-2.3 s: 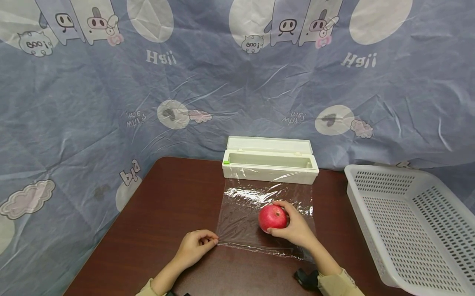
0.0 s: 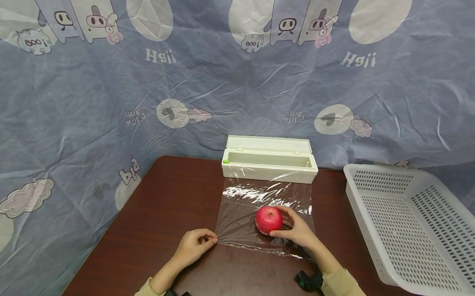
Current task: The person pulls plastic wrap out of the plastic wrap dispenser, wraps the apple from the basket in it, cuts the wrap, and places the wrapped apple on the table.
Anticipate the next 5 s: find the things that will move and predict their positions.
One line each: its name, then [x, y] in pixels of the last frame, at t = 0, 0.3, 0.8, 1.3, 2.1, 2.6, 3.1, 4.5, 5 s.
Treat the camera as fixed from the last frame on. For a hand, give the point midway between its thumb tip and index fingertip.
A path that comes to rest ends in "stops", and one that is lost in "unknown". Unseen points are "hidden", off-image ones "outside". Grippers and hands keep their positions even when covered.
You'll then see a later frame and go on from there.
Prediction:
left hand: [223, 240] [222, 240] [222, 240] [222, 240] [226, 236] [246, 241] [248, 244] [248, 238] [248, 237]
right hand: [278, 219] [284, 222] [288, 229] [289, 237] [294, 242] [294, 248] stops

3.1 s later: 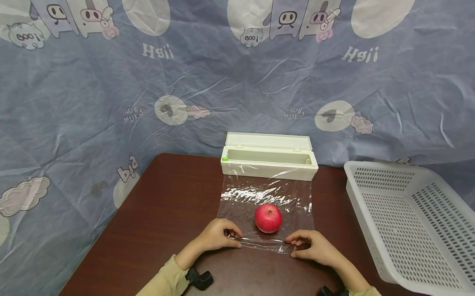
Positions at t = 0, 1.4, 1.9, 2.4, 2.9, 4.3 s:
clear plastic wrap sheet: [266, 210] [266, 208] [265, 207] [266, 202] stops
left hand: [247, 243] [247, 236] [247, 235] [249, 225] [254, 217] [261, 212]
right hand: [294, 248] [294, 246] [294, 246] [294, 232] [291, 224] [286, 216]

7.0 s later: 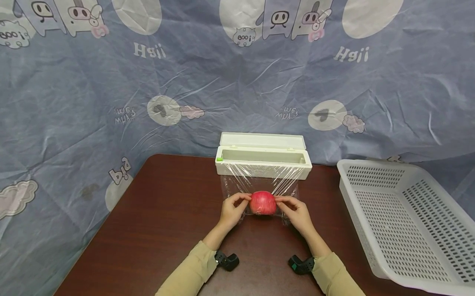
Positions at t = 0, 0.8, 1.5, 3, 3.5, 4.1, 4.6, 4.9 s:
red apple: [263, 203] [263, 199] [262, 198] [263, 193] [263, 191] [262, 187] stops
left hand: [255, 200] [258, 200] [259, 199] [259, 191] [259, 189] [259, 185] [257, 180] [263, 181]
right hand: [282, 202] [278, 202] [276, 201] [277, 194] [276, 191] [277, 187] stops

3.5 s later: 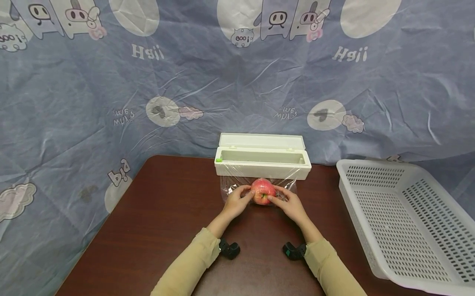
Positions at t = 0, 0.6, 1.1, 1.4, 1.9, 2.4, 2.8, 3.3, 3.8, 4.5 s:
left hand: [258, 189] [258, 186] [257, 181] [263, 181] [267, 185] stops
right hand: [276, 192] [276, 188] [275, 187] [275, 186] [275, 185] [275, 186] [274, 185] [275, 182] [273, 187] [272, 185]

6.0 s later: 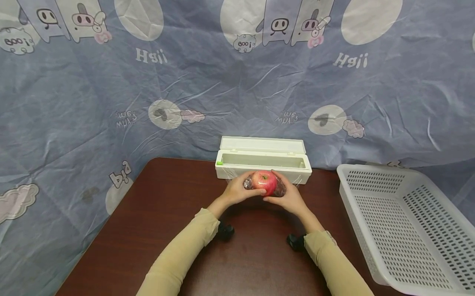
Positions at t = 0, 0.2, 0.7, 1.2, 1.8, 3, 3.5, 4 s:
left hand: [267, 181] [267, 179] [266, 178] [265, 180] [263, 177] [266, 182] [265, 188] [264, 192]

